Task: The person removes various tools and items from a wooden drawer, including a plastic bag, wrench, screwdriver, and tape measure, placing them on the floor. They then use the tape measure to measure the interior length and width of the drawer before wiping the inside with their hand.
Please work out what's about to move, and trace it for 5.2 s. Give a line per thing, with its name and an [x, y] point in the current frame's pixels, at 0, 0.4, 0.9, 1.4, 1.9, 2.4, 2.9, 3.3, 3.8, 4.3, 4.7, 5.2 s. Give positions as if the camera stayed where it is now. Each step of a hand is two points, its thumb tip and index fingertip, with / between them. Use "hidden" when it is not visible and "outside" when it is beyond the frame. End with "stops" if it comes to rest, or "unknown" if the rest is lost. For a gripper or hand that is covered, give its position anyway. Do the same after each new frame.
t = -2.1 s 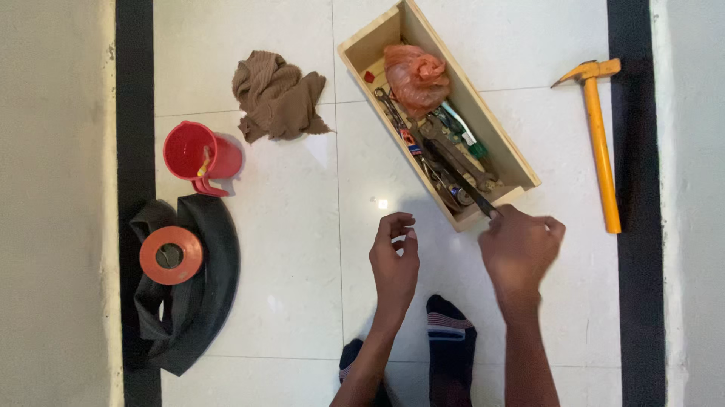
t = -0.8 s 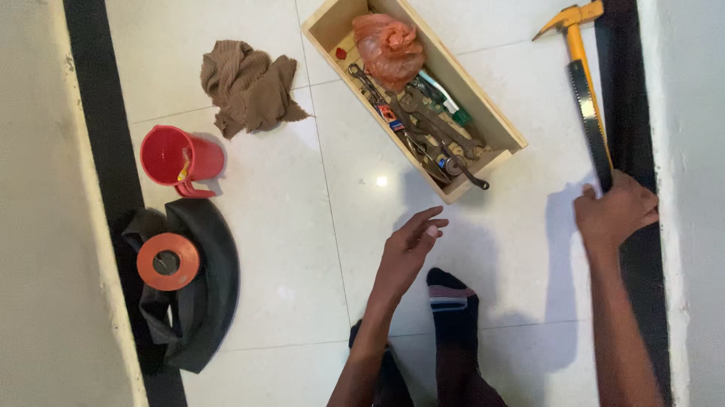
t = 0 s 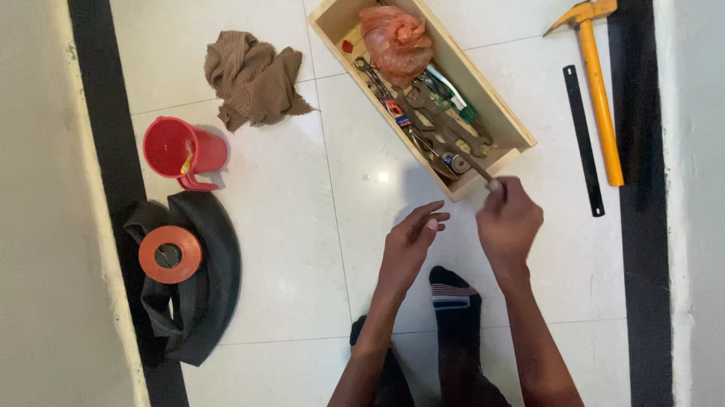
dark slim ring spanner: [471, 162] [412, 205] [531, 186] [596, 140] [626, 158] stops
orange plastic bag: [397, 43] [397, 43] [397, 43] [397, 43] [397, 43] [390, 63] [444, 225] [455, 227] [459, 225] [469, 224] [614, 130] [604, 115]
left hand: [436, 218]/[442, 202] [427, 214]/[440, 226] [412, 207]/[418, 192] [436, 217]/[434, 198] [439, 228]/[440, 198] [414, 215]/[416, 192] [438, 224]/[419, 200] [445, 221]/[442, 214] [437, 233]/[437, 212] [442, 226]/[436, 207] [393, 212]/[398, 194] [394, 206]/[401, 191]
right hand: [494, 188]/[491, 187] [449, 240]/[439, 239] [541, 229]/[519, 240] [606, 169]/[604, 162] [472, 144]/[482, 113] [401, 94]/[398, 61] [459, 252]/[476, 218] [459, 237]/[460, 229] [470, 232]/[472, 214] [489, 221]/[485, 213] [601, 176]/[646, 139] [462, 130]/[462, 121]

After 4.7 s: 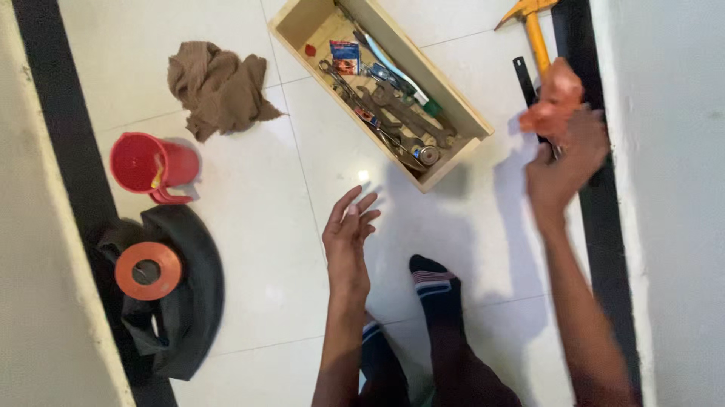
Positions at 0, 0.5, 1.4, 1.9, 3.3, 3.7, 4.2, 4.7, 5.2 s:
orange plastic bag: [554, 102] [535, 91] stops
large rusty open-end wrench: [413, 116] [413, 116] [422, 119] [442, 206] [570, 83] [573, 73] [544, 77] [568, 168] [552, 155]
left hand: [357, 205]/[361, 187] [357, 199]/[363, 184] [384, 197]/[389, 177] [396, 204]/[386, 185] [398, 201]/[392, 182] [420, 207]/[417, 190] [422, 209]/[421, 192] [421, 207]/[424, 192] [411, 204]/[413, 188]
right hand: [549, 146]/[583, 108] [417, 117]/[416, 108] [440, 146]/[429, 166] [464, 233]/[454, 235] [577, 134]/[577, 135] [564, 121]/[591, 99] [548, 116]/[558, 109] [568, 192]/[569, 198] [471, 159]/[472, 147]

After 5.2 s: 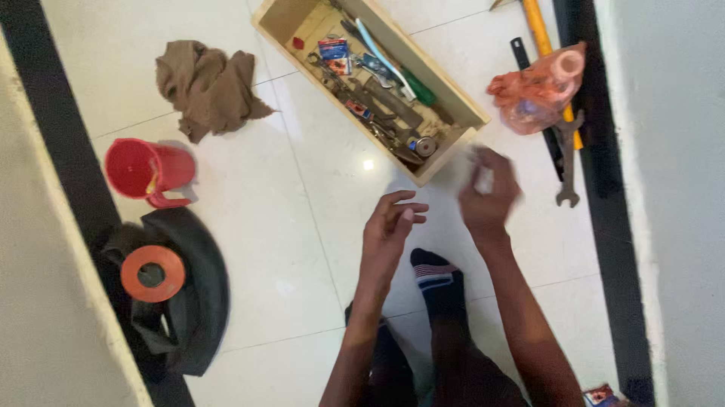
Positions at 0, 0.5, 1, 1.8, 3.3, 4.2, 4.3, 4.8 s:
flat rusty metal file: [392, 102] [392, 102] [400, 110] [580, 194] [590, 195] stops
blue and white toothbrush: [383, 58] [383, 58] [383, 58] [383, 58] [379, 64] [415, 173] [401, 193] [364, 203]
green-handled screwdriver: [394, 66] [394, 66] [394, 66] [394, 66] [389, 57] [411, 165] [405, 181] [432, 162]
left hand: [413, 210]/[416, 192] [402, 210]/[406, 196] [411, 215]/[413, 194] [415, 219]/[418, 197] [411, 213]/[414, 196] [409, 204]/[407, 182] [412, 201]/[407, 184] [376, 200]/[369, 194]
right hand: [477, 163]/[479, 150] [415, 125]/[411, 116] [415, 121]/[405, 129] [581, 210]/[573, 216] [408, 113]/[413, 109] [432, 214]/[433, 213] [423, 230]/[427, 224] [437, 221]/[437, 226]

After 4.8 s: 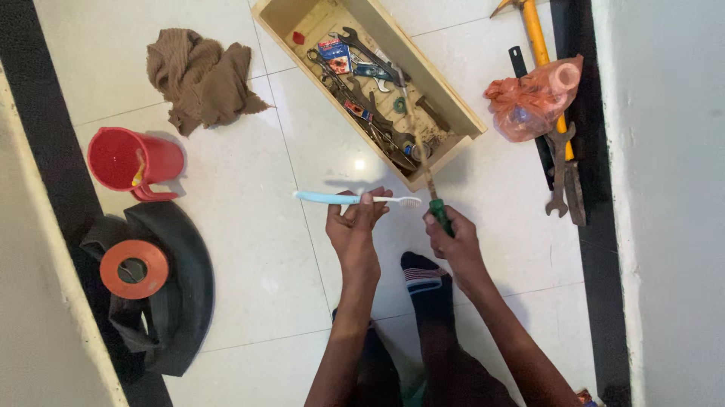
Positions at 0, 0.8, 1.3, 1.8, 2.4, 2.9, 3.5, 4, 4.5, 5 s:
blue and white toothbrush: [356, 199] [344, 205] [360, 192] [367, 187] [358, 181] [415, 203] [543, 155] [560, 138] stops
green-handled screwdriver: [423, 158] [451, 170] [446, 168] [450, 164] [579, 131] [551, 140] stops
left hand: [367, 196]/[360, 191] [341, 198]/[349, 196] [348, 196]/[378, 193] [356, 195]/[387, 195] [354, 193]/[380, 196] [406, 213]/[416, 218] [381, 199]/[404, 201] [391, 202]/[406, 202] stops
right hand: [427, 218]/[426, 222] [468, 218]/[452, 235] [464, 215]/[448, 233] [467, 212]/[450, 230] [572, 206]/[607, 191] [422, 209]/[420, 182] [545, 186]/[543, 186] [492, 200]/[518, 172] [369, 120]/[382, 117] [405, 125]/[410, 132]

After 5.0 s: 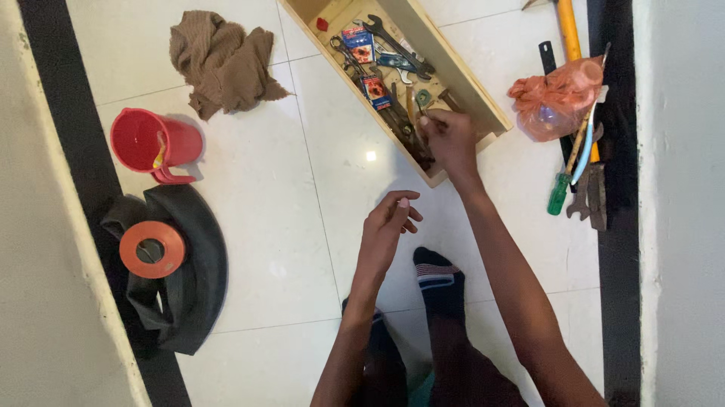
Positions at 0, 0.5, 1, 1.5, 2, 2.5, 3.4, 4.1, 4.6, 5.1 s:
yellow-lens glasses: [418, 116] [430, 165] [416, 204] [513, 172] [549, 171] stops
long silver ring spanner: [367, 89] [367, 89] [367, 89] [367, 89] [367, 89] [367, 89] [367, 89] [400, 101] [490, 152] [551, 103]
left hand: [405, 199]/[420, 198] [411, 200]/[406, 174] [394, 199]/[382, 172] [429, 246]/[384, 178] [433, 242]/[402, 189] [421, 230]/[395, 190] [425, 233]/[404, 192] [428, 232]/[409, 193] [431, 234]/[414, 196] [437, 234]/[423, 203]
right hand: [423, 119]/[428, 125] [440, 174]/[429, 163] [420, 209]/[403, 201] [524, 176]/[513, 166] [528, 193]/[529, 164] [397, 118]/[410, 111] [405, 131]/[406, 105] [414, 144]/[409, 145] [487, 220]/[480, 208] [554, 155]/[544, 156]

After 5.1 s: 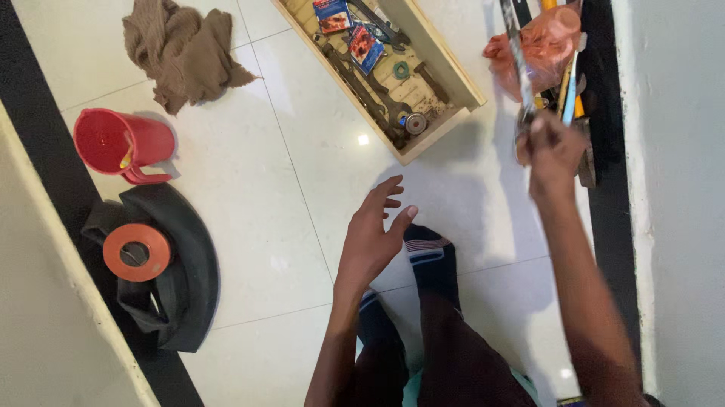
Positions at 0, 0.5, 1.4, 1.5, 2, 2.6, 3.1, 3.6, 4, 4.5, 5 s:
long silver ring spanner: [518, 57] [543, 30] outside stops
dark open-end wrench: [381, 25] [381, 25] [377, 31] [380, 52] [441, 76] [534, 30] [519, 22] stops
wooden drawer: [375, 43] [375, 43] [369, 58] [369, 55] [365, 31] stops
small green tape roll: [401, 70] [401, 70] [401, 70] [401, 70] [401, 70] [401, 70] [401, 70] [388, 71] [379, 71] [405, 110] [444, 96]
left hand: [415, 209]/[400, 178] [440, 185]/[438, 157] [402, 178]/[379, 165] [400, 179]/[379, 163] [394, 187]/[385, 163] [388, 188]/[389, 161] [388, 183]/[386, 160] [390, 175]/[389, 152] [370, 167]/[366, 114] [373, 178]/[380, 118] [378, 172]/[387, 127]
right hand: [534, 116]/[524, 120] [553, 86]/[576, 68] [386, 84]/[391, 70] [389, 85]/[393, 82] [456, 126]/[455, 109] [558, 55]/[553, 41] [452, 123]/[449, 109] [391, 103]/[387, 74] [392, 92]/[397, 70] [416, 129]/[430, 100] [456, 101]/[448, 96]

